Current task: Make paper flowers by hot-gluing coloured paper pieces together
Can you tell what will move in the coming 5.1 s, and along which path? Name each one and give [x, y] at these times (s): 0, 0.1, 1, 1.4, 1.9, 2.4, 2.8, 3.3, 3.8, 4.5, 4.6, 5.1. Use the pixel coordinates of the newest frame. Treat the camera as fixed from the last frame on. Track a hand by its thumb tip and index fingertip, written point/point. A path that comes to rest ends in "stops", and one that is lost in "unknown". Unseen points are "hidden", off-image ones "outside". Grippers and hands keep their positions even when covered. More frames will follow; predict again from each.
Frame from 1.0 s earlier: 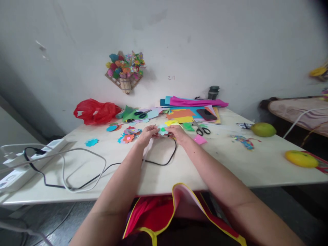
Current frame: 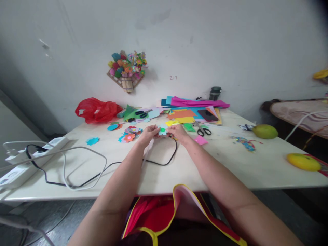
right hand: [166, 130]/[166, 132] [166, 130]/[166, 132] [165, 127]/[168, 131] [165, 129]/[169, 131] [165, 127]/[170, 130] [166, 125]/[167, 129] [165, 127]/[170, 130] [167, 123]/[169, 129] [167, 124]/[169, 129] [164, 127]/[168, 131] stops

